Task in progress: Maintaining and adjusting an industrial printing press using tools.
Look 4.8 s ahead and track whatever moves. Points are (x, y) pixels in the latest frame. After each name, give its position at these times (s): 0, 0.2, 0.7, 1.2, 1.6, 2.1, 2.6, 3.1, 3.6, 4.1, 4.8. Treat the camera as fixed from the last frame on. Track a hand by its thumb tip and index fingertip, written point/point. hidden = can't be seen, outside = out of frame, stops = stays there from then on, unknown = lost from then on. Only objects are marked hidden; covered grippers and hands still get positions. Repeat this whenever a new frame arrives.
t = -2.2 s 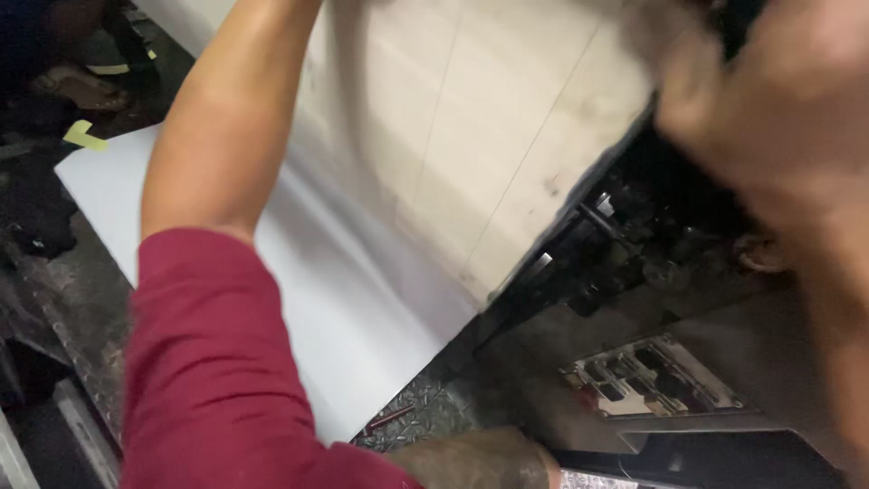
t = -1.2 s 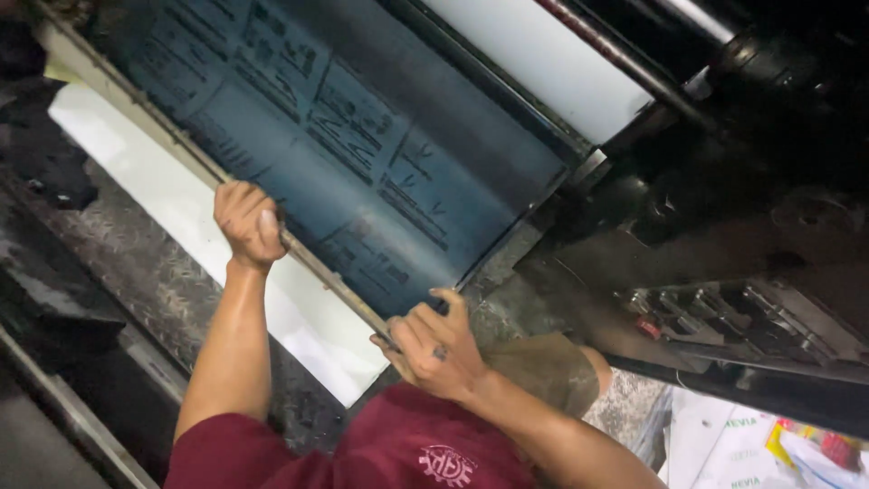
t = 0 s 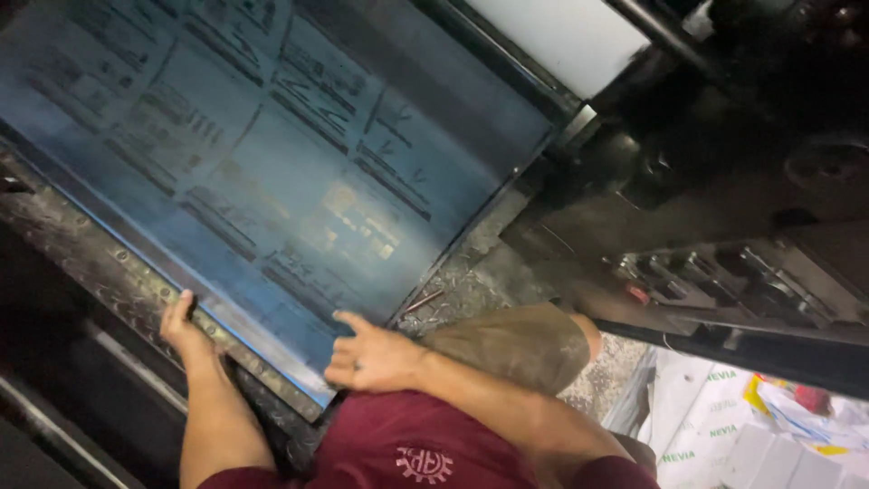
blue rubber printing blanket: (258, 156) (255, 169) (280, 197) (272, 200) (271, 179) (275, 182) (266, 171) (261, 161) (249, 150) stops
red T-handle socket wrench: (422, 302) (422, 302) (422, 302) (409, 309) (421, 297) (439, 284) (436, 283) (439, 284) (446, 279) (454, 269) (465, 277)
left hand: (189, 292)/(185, 288) (207, 294)/(196, 293) (208, 298)/(205, 316) (193, 300)/(195, 316) (195, 290)/(193, 306) (200, 298)/(191, 315) (198, 309)/(183, 333) (198, 307)/(183, 335) (198, 302)/(191, 327) stops
right hand: (345, 373)/(346, 371) (404, 313)/(399, 309) (458, 284)/(441, 268) (439, 294)/(431, 289) (428, 315)/(446, 295) (454, 308)/(477, 298) (456, 306)/(465, 284) (458, 302)/(466, 286) (464, 302)/(469, 286) (468, 289)/(475, 276) (483, 286)/(485, 279)

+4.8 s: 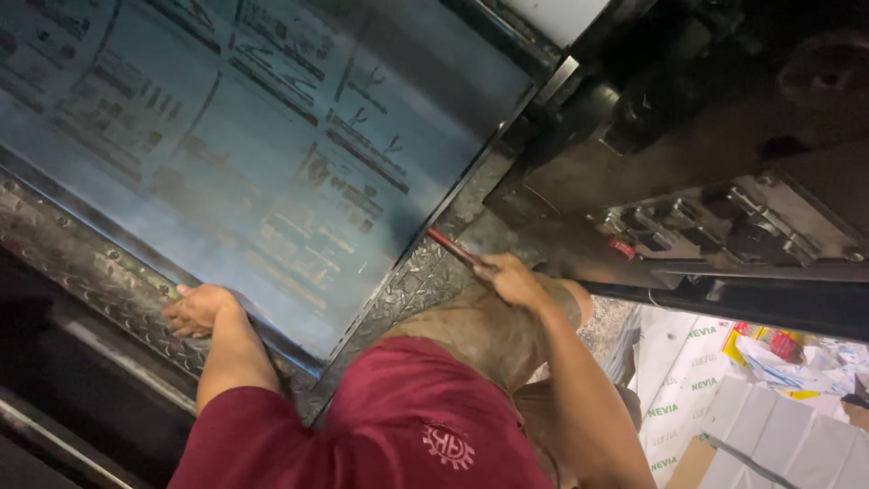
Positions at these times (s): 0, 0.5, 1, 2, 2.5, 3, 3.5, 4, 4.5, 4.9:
blue rubber printing blanket: (238, 129) (228, 113) (228, 109) (256, 148) (256, 144) (277, 142) (263, 148) (258, 140) (272, 149) (280, 152)
red T-handle socket wrench: (464, 255) (507, 289) (502, 293) (492, 294) (491, 297) (491, 295) (491, 292) (490, 290) (486, 288) (486, 295)
left hand: (179, 288)/(167, 313) (178, 286)/(166, 317) (176, 286)/(168, 315) (171, 297)/(155, 330) (179, 297)/(166, 326) (179, 290)/(171, 320) (182, 287)/(177, 309) (183, 285)/(178, 307) (200, 265)/(197, 277) (199, 269)/(206, 261)
right hand: (478, 267)/(480, 261) (548, 301)/(540, 317) (548, 306)/(535, 321) (538, 306)/(529, 323) (537, 311)/(526, 326) (536, 307)/(527, 319) (535, 310)/(527, 314) (523, 321)/(526, 316) (522, 324)/(533, 312) (521, 330)/(532, 321)

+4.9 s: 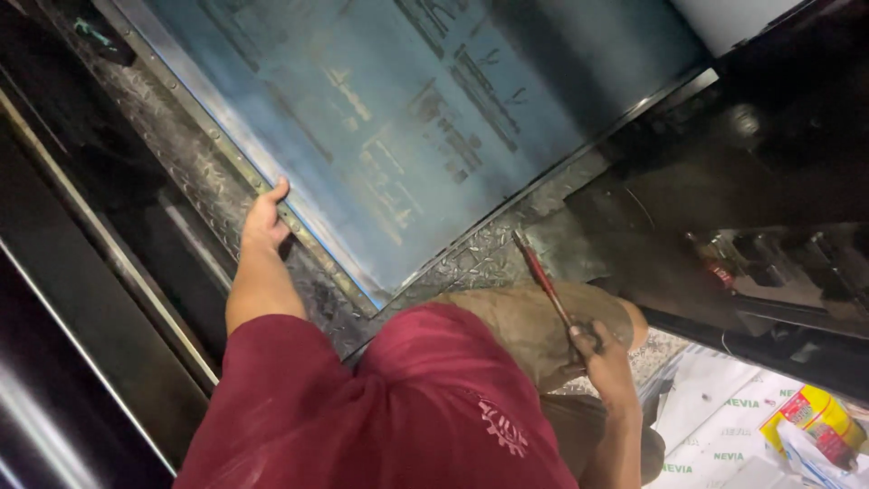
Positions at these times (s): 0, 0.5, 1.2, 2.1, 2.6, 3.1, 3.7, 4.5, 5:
blue rubber printing blanket: (387, 88) (387, 83) (394, 69) (429, 57) (440, 48) (451, 47) (446, 31) (474, 23) (492, 22)
left hand: (285, 179)/(291, 174) (288, 176)/(294, 169) (307, 164)/(315, 156) (329, 139)/(340, 136) (339, 126)/(349, 122) (349, 116)/(362, 115) (362, 105)/(372, 102) (387, 84)/(400, 82) (404, 68)/(414, 65)
right hand: (575, 331)/(587, 326) (578, 332)/(593, 324) (583, 329)/(583, 320) (582, 331)/(580, 320) (579, 328)/(578, 318) (576, 327)/(576, 317) (571, 331)/(575, 325) stops

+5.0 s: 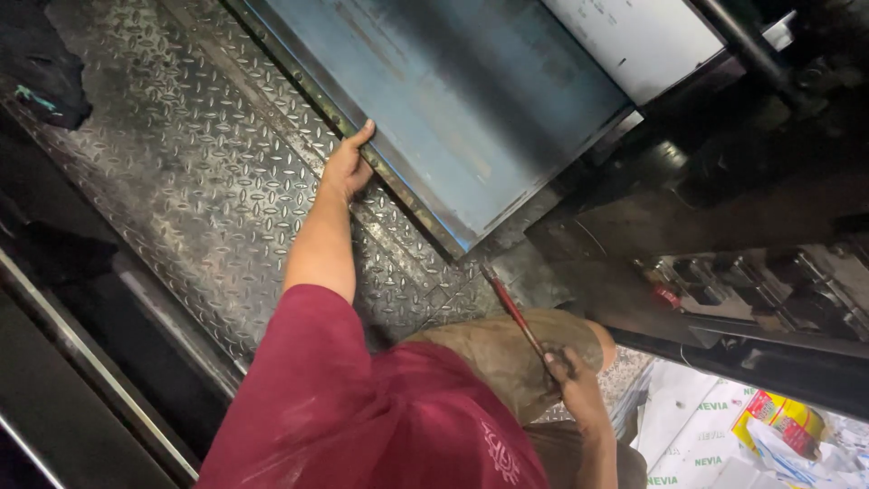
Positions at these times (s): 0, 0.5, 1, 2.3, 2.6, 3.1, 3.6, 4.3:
blue rubber printing blanket: (448, 79) (453, 74) (464, 72) (496, 45) stops
red T-handle socket wrench: (517, 316) (516, 314) (519, 316) (525, 320) (530, 317) (515, 307) (503, 296) (515, 274)
small black rag: hidden (284, 67) (284, 67) (281, 68) (356, 122) hidden hidden hidden
left hand: (370, 122)/(380, 118) (379, 109)/(386, 102) (396, 98)/(396, 86) (312, 91)/(297, 80) (339, 117)/(325, 113) (142, 93)/(112, 93) (397, 164)/(403, 160) (461, 235)/(482, 228)
right hand: (547, 356)/(550, 349) (549, 354)/(545, 348) (550, 355)/(546, 348) (558, 367)/(560, 356) (557, 365)/(560, 349) (548, 347)/(558, 341) (526, 334)/(539, 332) (548, 315)/(538, 316)

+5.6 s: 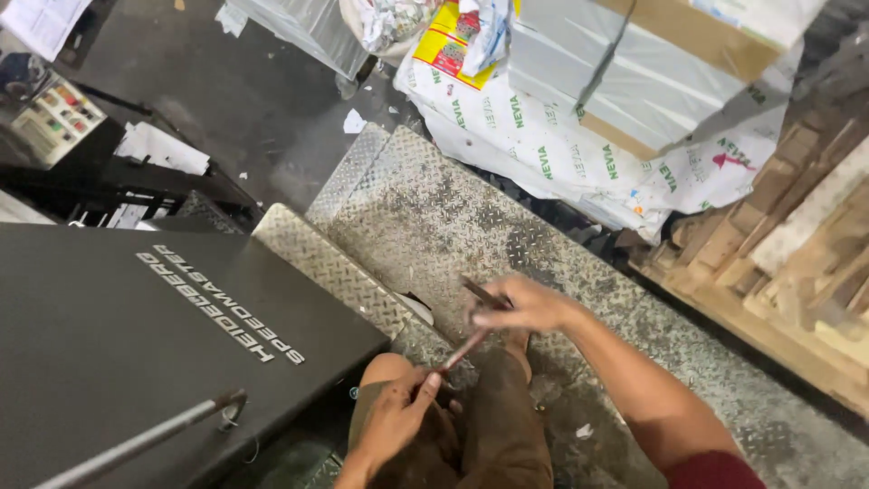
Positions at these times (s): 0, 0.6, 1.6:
red T-handle socket wrench: (464, 348) (541, 291) (524, 320)
left hand: (431, 377)/(433, 377) (418, 336)/(402, 320) (374, 434)/(358, 425)
right hand: (476, 325)/(472, 322) (575, 310)/(559, 303) (517, 325)/(515, 325)

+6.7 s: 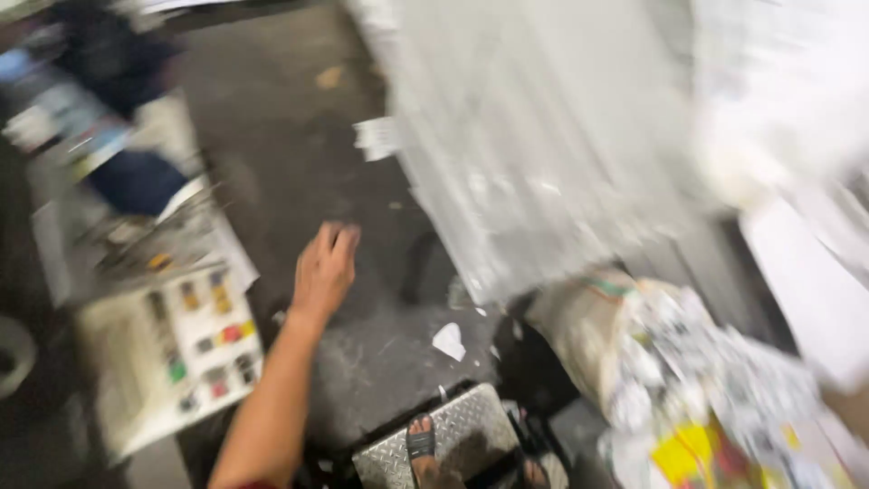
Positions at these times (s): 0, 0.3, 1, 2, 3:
left hand: (355, 241)/(356, 231) (521, 434)/(524, 425) outside unknown

